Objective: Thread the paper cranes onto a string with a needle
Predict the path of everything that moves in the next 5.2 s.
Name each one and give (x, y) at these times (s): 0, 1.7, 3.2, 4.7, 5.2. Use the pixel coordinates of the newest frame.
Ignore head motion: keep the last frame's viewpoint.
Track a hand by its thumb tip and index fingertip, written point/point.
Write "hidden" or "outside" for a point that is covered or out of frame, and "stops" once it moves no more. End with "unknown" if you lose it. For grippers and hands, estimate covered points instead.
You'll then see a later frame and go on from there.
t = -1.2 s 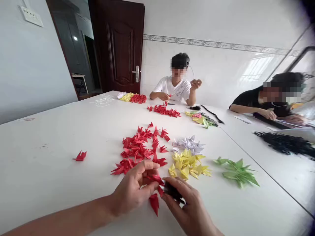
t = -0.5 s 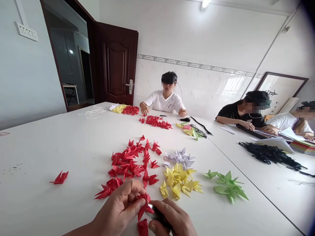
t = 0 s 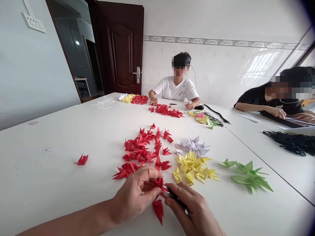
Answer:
black thread snips: (175, 198) hidden (175, 199) (170, 206) (171, 203)
red paper crane: (82, 160) (83, 160) (159, 196) hidden hidden
pile of red paper cranes: (142, 151) (142, 151) (142, 151) (149, 160) (151, 155)
left hand: (160, 187)/(164, 179) (85, 165)/(93, 156) (154, 197)/(171, 179) (167, 142)/(166, 134) (168, 141)/(167, 138)

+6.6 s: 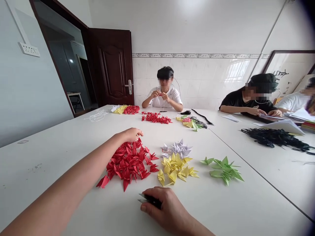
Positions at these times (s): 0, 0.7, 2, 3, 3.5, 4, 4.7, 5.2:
black thread snips: (152, 201) (152, 201) (168, 187) (180, 175) (183, 176) (174, 186) (168, 195) (166, 198)
red paper crane: hidden (142, 136) (150, 181) hidden hidden hidden hidden hidden
left hand: (137, 138)/(142, 137) (144, 134)/(142, 135) (156, 179)/(154, 177) (140, 175)/(145, 156) (127, 158)/(148, 163) (152, 185)/(154, 171) (151, 184)/(152, 178) (151, 184)/(150, 185)
right hand: (144, 206)/(140, 198) (144, 206)/(140, 198) (156, 184)/(157, 190) (175, 163)/(170, 168) (186, 157)/(172, 159) (176, 165)/(161, 163) (155, 200)/(157, 166) (156, 202)/(153, 168)

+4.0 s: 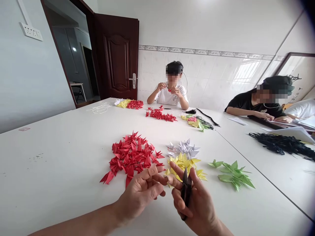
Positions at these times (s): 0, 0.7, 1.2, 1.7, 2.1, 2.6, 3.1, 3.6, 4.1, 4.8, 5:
black thread snips: (186, 190) (182, 200) (180, 203) (179, 202) (201, 174) (208, 168) (204, 164) (182, 171) (177, 182) (180, 179) (179, 182)
red paper crane: hidden hidden hidden hidden hidden (157, 154) (156, 151) (153, 169) (156, 177) (140, 174) (140, 174)
pile of red paper cranes: (133, 156) (133, 156) (133, 156) (133, 156) (130, 154) (125, 152) stops
left hand: (163, 187)/(165, 172) (163, 187)/(163, 179) (162, 185)/(160, 187) (159, 185)/(161, 189) (159, 177)/(167, 172) (149, 158)/(152, 155) (154, 148)/(159, 147) (157, 165)/(153, 156) (155, 178)/(157, 171) (140, 153)/(145, 154) (144, 151)/(145, 154)
right hand: (189, 167)/(171, 164) (167, 204)/(168, 166) (166, 205)/(164, 168) (167, 197)/(166, 167) (187, 165)/(188, 156) (193, 161)/(194, 154) (192, 159)/(192, 154) (177, 171)/(174, 162) (169, 181)/(165, 174) (171, 178)/(169, 172) (171, 179)/(168, 172)

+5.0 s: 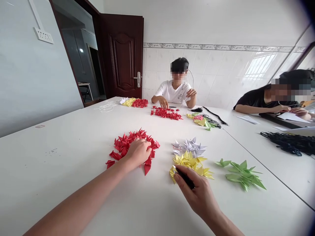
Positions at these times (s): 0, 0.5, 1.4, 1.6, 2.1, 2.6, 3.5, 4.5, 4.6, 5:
black thread snips: (185, 178) (184, 176) (187, 177) (186, 178) (184, 178) (184, 178) (188, 174) (173, 192) (168, 201) (166, 203)
left hand: (149, 147)/(150, 151) (153, 151)/(155, 151) (167, 167)/(172, 166) (167, 167)/(174, 161) (167, 169)/(175, 160) (167, 169)/(176, 161) (137, 141)/(147, 137) (160, 160)/(164, 158) (168, 167)/(172, 163) (171, 167)/(172, 167)
right hand: (176, 175)/(174, 168) (177, 174)/(174, 168) (180, 174)/(173, 168) (179, 174)/(172, 169) (178, 174)/(171, 173) (178, 174)/(171, 174) (181, 171)/(177, 164) (167, 195)/(160, 186) (162, 207)/(155, 197) (160, 207)/(153, 199)

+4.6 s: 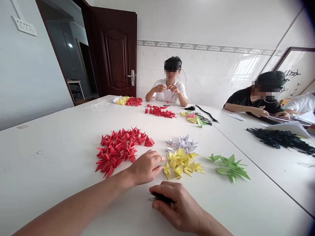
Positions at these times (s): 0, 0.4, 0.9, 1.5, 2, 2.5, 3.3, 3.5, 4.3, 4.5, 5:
black thread snips: (161, 198) (159, 201) (175, 176) (176, 174) (174, 174) (195, 157) (197, 170) (195, 175) (189, 165) (184, 166) (187, 169)
yellow paper crane: (166, 170) (166, 165) (162, 164) (164, 165) (164, 163) (163, 165) hidden hidden hidden hidden hidden
yellow paper crane: (178, 171) (178, 171) (178, 171) (178, 171) (178, 171) (178, 171) (178, 171) (185, 183) (171, 162) stops
left hand: (162, 165)/(166, 161) (164, 165)/(166, 165) (160, 164)/(154, 164) (162, 166)/(158, 167) (163, 165)/(158, 166) (164, 164)/(161, 163) (170, 172)/(173, 160) (168, 175)/(173, 169) (167, 166)/(167, 161) stops
right hand: (156, 204)/(148, 195) (154, 205)/(146, 197) (169, 174)/(163, 168) (170, 172)/(164, 171) (169, 171)/(163, 172) (188, 154)/(186, 150) (187, 175)/(183, 174) (187, 181)/(185, 181) (179, 164)/(176, 163) (179, 164)/(175, 162) (178, 166)/(173, 166)

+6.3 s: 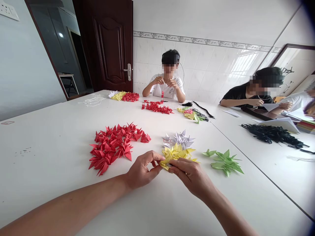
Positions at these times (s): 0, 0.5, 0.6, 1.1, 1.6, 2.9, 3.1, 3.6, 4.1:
black thread snips: (177, 169) (199, 159) (201, 162) (195, 164) (200, 155) (194, 163) (193, 167) (191, 168) (191, 163)
red paper crane: (145, 138) (145, 138) (145, 138) (145, 138) hidden (168, 155) (177, 162) (181, 155) (175, 151)
left hand: (162, 167)/(165, 162) (160, 160)/(161, 155) (161, 161)/(162, 158) (160, 167)/(163, 165) (150, 142)/(153, 136) (168, 156)/(178, 142) (174, 163)/(189, 148) (175, 160)/(180, 144) (172, 156)/(179, 142)
right hand: (171, 166)/(166, 168) (191, 159)/(190, 162) (192, 162)/(191, 165) (189, 163)/(187, 166) (192, 154)/(191, 156) (182, 158)/(178, 153) (182, 163)/(177, 158) (180, 165)/(177, 161) (185, 162)/(179, 156)

